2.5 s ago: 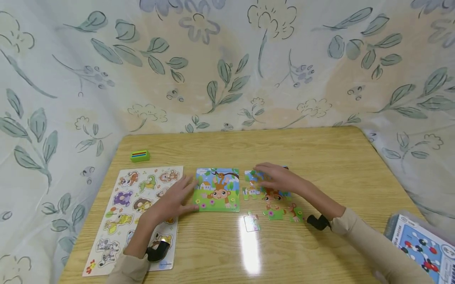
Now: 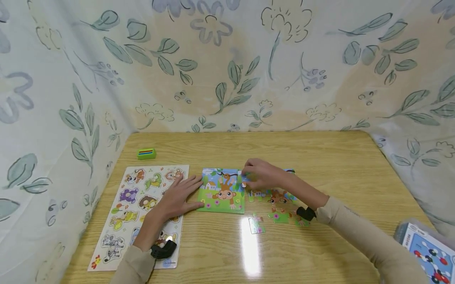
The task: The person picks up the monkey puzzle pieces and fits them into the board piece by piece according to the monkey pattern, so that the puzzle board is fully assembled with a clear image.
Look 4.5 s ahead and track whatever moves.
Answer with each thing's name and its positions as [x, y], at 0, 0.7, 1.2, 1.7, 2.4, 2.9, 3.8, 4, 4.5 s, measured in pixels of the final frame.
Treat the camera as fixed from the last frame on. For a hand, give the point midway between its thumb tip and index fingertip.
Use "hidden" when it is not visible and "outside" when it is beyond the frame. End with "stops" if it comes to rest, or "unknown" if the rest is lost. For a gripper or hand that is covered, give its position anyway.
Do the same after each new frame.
corner puzzle piece with sky, cloud and leaves: [247, 177] [210, 174] stops
right hand: [245, 181] [211, 180] [211, 181] [213, 183] [213, 179] [230, 168] [284, 171] [288, 170] [287, 166]

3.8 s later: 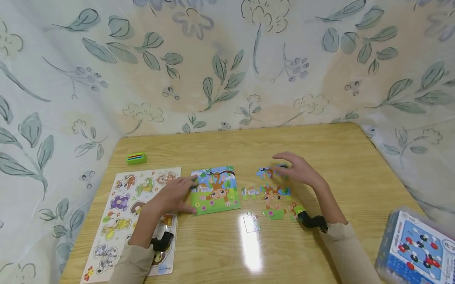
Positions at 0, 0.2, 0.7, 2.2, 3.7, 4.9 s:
edge puzzle piece with branch and monkey tail: [265, 173] [265, 173] [265, 173] [266, 169] [264, 169] [252, 172]
right hand: [276, 164] [279, 163] [278, 158] [266, 168] [268, 173] [258, 177]

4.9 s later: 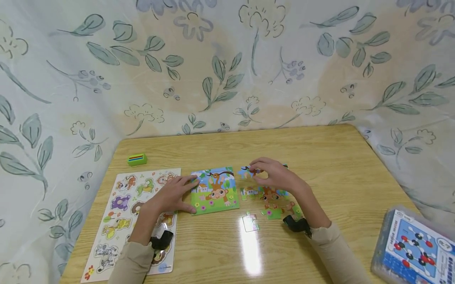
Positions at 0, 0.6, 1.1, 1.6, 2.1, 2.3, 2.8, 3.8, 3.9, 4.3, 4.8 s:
edge puzzle piece with branch and monkey tail: [247, 171] [217, 164] [213, 166] [215, 172] [215, 173] [214, 173] [213, 171] stops
right hand: [253, 176] [223, 167] [214, 169] [216, 175] [217, 177] [216, 177] [214, 175] stops

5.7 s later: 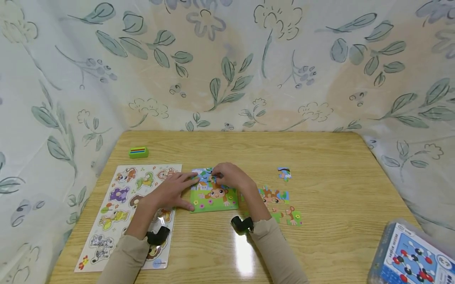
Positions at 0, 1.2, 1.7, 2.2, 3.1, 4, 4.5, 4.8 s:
right hand: [214, 179] [210, 177] [208, 179] [208, 180] [206, 178] [207, 176] [229, 172] [253, 168]

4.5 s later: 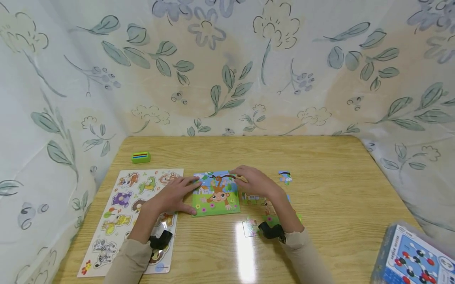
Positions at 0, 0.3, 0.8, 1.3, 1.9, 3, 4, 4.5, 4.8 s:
right hand: [233, 179] [256, 174] [283, 177] [284, 179] [284, 185] [286, 184] [288, 185] [287, 183] [287, 180]

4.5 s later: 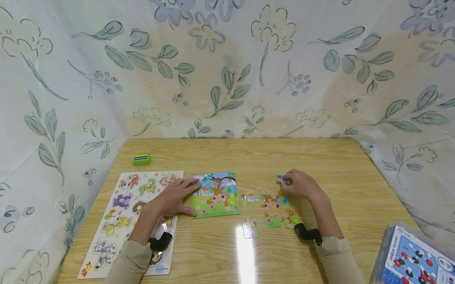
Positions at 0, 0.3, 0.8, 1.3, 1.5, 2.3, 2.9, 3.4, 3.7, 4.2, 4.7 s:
corner puzzle piece with sky and dark branch: [283, 180] [283, 178] [283, 178] [282, 178] [282, 180] [260, 170] [228, 175] stops
right hand: [285, 183] [285, 181] [282, 178] [280, 180] [280, 182] [258, 175] [226, 178] [225, 182] stops

